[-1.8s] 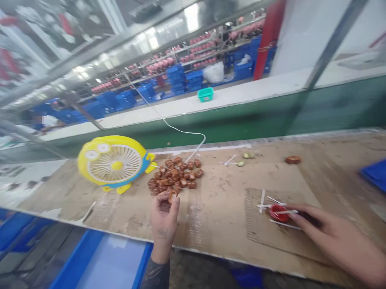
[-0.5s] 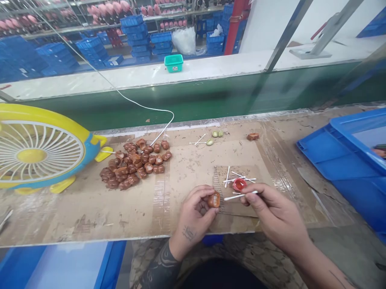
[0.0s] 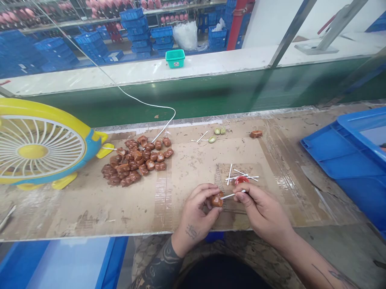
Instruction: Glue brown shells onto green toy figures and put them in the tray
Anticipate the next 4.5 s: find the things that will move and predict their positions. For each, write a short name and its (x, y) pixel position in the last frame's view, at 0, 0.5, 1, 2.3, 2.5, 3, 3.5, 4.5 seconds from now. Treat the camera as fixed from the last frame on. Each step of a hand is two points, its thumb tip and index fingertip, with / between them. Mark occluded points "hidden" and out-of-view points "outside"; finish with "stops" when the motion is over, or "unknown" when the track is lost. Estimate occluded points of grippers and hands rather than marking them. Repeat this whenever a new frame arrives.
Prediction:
white cotton swab: (233, 194) (251, 179) (246, 188) (259, 180) (255, 181) (236, 196) (251, 183) (235, 195)
left hand: (219, 208)/(222, 192) (218, 203)/(210, 191) (220, 204)/(216, 189) (222, 207)/(213, 191) (221, 207)/(216, 190) (223, 209)/(217, 189) (220, 202)/(217, 190) (218, 199)/(220, 192)
right hand: (238, 192)/(235, 198) (254, 177)/(250, 178) (253, 185)/(248, 186) (263, 179)/(258, 180) (261, 180)/(257, 181) (242, 194)/(238, 198) (256, 183)/(251, 184) (241, 192)/(237, 197)

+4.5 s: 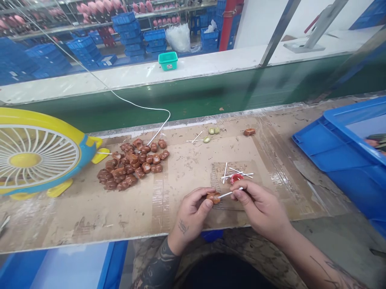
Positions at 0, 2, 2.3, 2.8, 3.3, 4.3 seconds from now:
brown toy shell: (213, 197) (213, 198) (220, 205) (209, 205) (223, 207) (217, 216)
white cotton swab: (230, 193) (245, 177) stops
green toy figure: hidden outside (270, 191) (226, 201) (240, 210) (229, 215)
left hand: (213, 198)/(216, 191) (209, 195)/(209, 193) (221, 216)/(215, 194) (218, 212)/(207, 193) (234, 221)/(218, 201) (228, 236)/(214, 207)
right hand: (235, 190)/(231, 195) outside (279, 193)/(272, 180) (236, 218)/(228, 199) (245, 225)/(235, 206) (235, 219)/(222, 211)

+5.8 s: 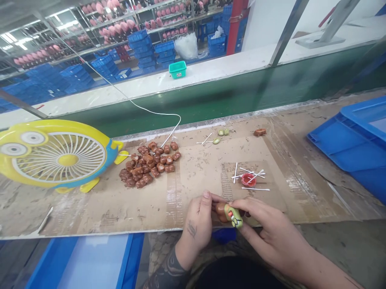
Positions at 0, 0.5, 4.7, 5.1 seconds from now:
left hand: (209, 188)/(227, 206) (215, 203)/(218, 193) (116, 204)/(114, 202) (170, 173)/(172, 168)
right hand: (238, 218)/(228, 211) (240, 218)/(231, 211) (208, 225)/(199, 223) (282, 172)/(274, 167)

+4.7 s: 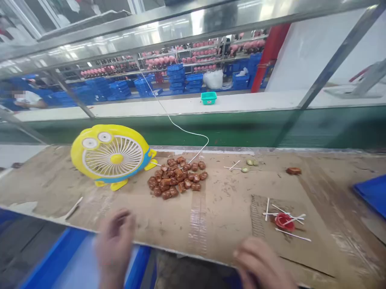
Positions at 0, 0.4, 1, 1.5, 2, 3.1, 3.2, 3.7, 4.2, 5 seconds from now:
white cotton swab: hidden hidden (294, 217) (302, 214) (307, 221) (283, 227) (280, 228) (298, 217) (295, 222) (299, 217)
left hand: (147, 211)/(143, 208) (196, 191)/(198, 186) (267, 225)/(256, 217) (264, 234)/(250, 221) (264, 236)/(252, 223) (265, 240)/(259, 228) (264, 240)/(259, 228) (261, 238)/(258, 225) (262, 239)/(259, 226) (263, 234)/(258, 220)
right hand: (244, 263)/(235, 257) (327, 220)/(314, 211) (296, 215)/(287, 218) (307, 216)/(300, 217) (309, 218)/(302, 219) (287, 226)/(282, 228) (286, 227)/(281, 230) (300, 215)/(296, 217) (300, 217)/(295, 221) (303, 215)/(298, 217)

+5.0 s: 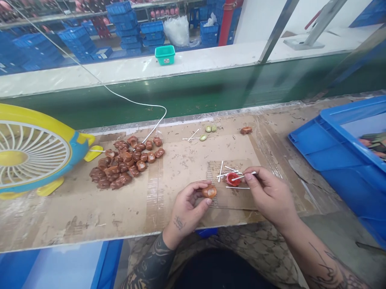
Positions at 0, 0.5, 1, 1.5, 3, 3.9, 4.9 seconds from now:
white cotton swab: (243, 176) (248, 175) (226, 188) (243, 176) (246, 176) (237, 177) (243, 174)
brown toy shell: (209, 192) (209, 191) (210, 193) (204, 188) (222, 182) stops
left hand: (211, 199)/(208, 188) (211, 198)/(209, 184) (212, 199)/(211, 185) (207, 195)/(206, 182) (222, 190)/(220, 174) stops
right hand: (246, 174)/(242, 176) (250, 174)/(246, 175) (229, 184)/(226, 189) (245, 176)/(242, 178) (252, 171)/(248, 175) (240, 173)/(236, 177) (248, 171)/(244, 173)

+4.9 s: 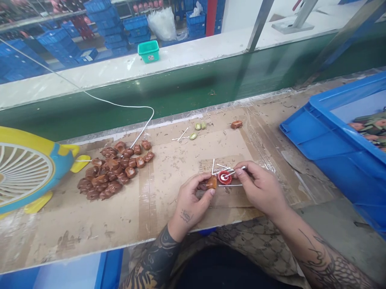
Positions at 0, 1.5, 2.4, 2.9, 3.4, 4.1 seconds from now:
brown toy shell: (210, 183) (197, 180) (208, 199) (190, 220) (189, 224) (177, 219)
green toy figure: hidden hidden outside (211, 215) (205, 224) (188, 208)
left hand: (212, 189)/(212, 176) (196, 182)/(195, 175) (201, 214)/(197, 187) (198, 244)/(185, 205) (200, 246)/(184, 213) (165, 212)/(185, 214)
right hand: (238, 169)/(234, 171) outside outside/(354, 166) (217, 224)/(206, 202) (217, 227)/(189, 214) (192, 223)/(190, 215)

